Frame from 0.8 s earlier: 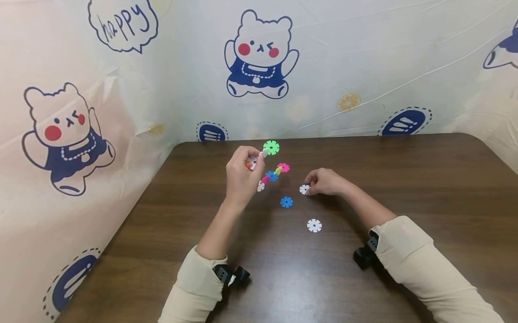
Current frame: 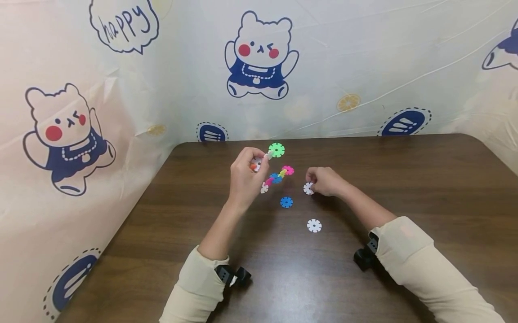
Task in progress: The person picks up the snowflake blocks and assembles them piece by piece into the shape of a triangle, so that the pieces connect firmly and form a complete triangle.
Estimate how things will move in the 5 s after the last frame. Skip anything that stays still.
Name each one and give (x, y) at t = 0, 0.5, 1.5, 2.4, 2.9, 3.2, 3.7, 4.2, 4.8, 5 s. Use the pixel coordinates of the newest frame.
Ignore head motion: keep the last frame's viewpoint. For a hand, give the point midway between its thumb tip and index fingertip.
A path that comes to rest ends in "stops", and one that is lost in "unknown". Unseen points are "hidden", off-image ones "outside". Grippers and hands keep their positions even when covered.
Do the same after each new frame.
multicolored snowflake block assembly: (267, 178) (277, 183) (287, 190) (295, 191) (294, 194) (293, 197) (285, 194) (267, 185) (255, 184) (253, 183)
white snowflake block: (308, 188) (317, 172) (318, 163) (316, 160) (310, 165) (307, 168) (291, 164) (263, 152) (248, 151) (247, 151)
left hand: (259, 158) (272, 164) (283, 173) (283, 170) (299, 167) (297, 170) (282, 166) (254, 155) (239, 154) (238, 154)
right hand: (303, 186) (314, 169) (314, 162) (312, 161) (305, 165) (301, 168) (296, 169) (286, 182) (278, 201) (279, 203)

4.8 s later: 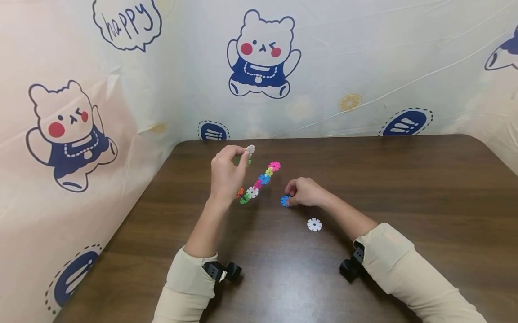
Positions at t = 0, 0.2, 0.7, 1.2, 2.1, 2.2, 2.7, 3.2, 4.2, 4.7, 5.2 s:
multicolored snowflake block assembly: (256, 182) (254, 181) (257, 182) (261, 183) (288, 192) (287, 192) (288, 194) (291, 192) (271, 183) stops
white snowflake block: (250, 150) (248, 150) (252, 151) (257, 152) (294, 169) (295, 169) (295, 171) (294, 173) (274, 158) stops
blue snowflake block: (286, 201) (286, 201) (287, 202) (290, 188) (307, 163) (308, 163) (307, 166) (305, 168) (280, 153) stops
left hand: (241, 152) (239, 153) (242, 153) (248, 154) (284, 174) (285, 174) (287, 175) (289, 176) (266, 162) stops
right hand: (279, 200) (280, 202) (282, 202) (285, 187) (302, 162) (302, 161) (301, 165) (298, 167) (305, 196) (308, 221) (309, 226)

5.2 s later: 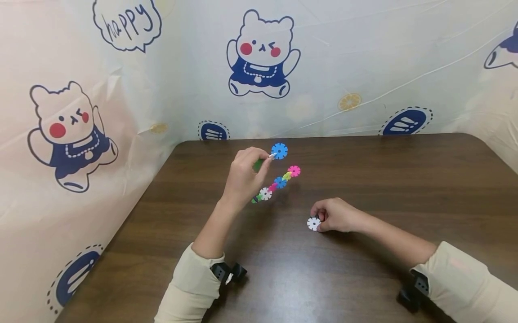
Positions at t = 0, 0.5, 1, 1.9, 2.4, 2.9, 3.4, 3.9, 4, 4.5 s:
multicolored snowflake block assembly: (271, 181) (272, 183) (276, 187) (287, 198) (289, 201) (293, 202) (291, 196) (293, 191) (294, 189) (296, 183)
white snowflake block: (272, 156) (273, 159) (278, 162) (295, 173) (295, 173) (294, 171) (291, 173) (286, 164) (284, 161) (283, 156)
blue snowflake block: (279, 151) (280, 153) (286, 157) (304, 170) (304, 172) (303, 168) (301, 171) (295, 158) (292, 155) (287, 147)
white snowflake block: (314, 223) (317, 224) (317, 202) (321, 163) (319, 166) (318, 163) (314, 167) (306, 150) (303, 146) (294, 136)
left hand: (264, 160) (265, 162) (271, 166) (288, 178) (287, 178) (286, 176) (284, 176) (278, 165) (276, 161) (271, 154)
right hand: (310, 225) (313, 223) (314, 201) (318, 159) (314, 165) (312, 162) (308, 166) (324, 165) (324, 173) (312, 170)

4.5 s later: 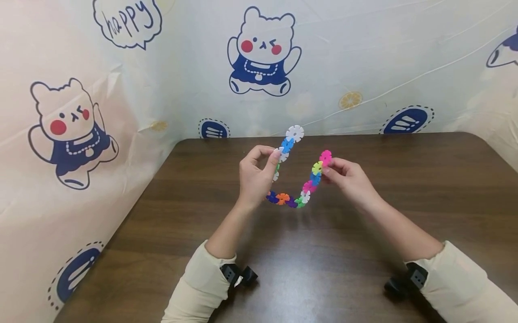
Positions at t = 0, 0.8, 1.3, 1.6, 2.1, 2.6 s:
white snowflake block: (283, 154) (291, 158) (292, 161) (290, 167) (294, 176) (297, 171)
blue snowflake block: (287, 145) (297, 150) (298, 154) (297, 159) (301, 167) (303, 163)
white snowflake block: (295, 134) (305, 139) (306, 143) (303, 147) (310, 155) (310, 151)
left hand: (271, 152) (281, 157) (284, 160) (288, 147) (300, 154) (296, 152)
right hand: (312, 168) (298, 166) (299, 166) (299, 169) (302, 178) (307, 172)

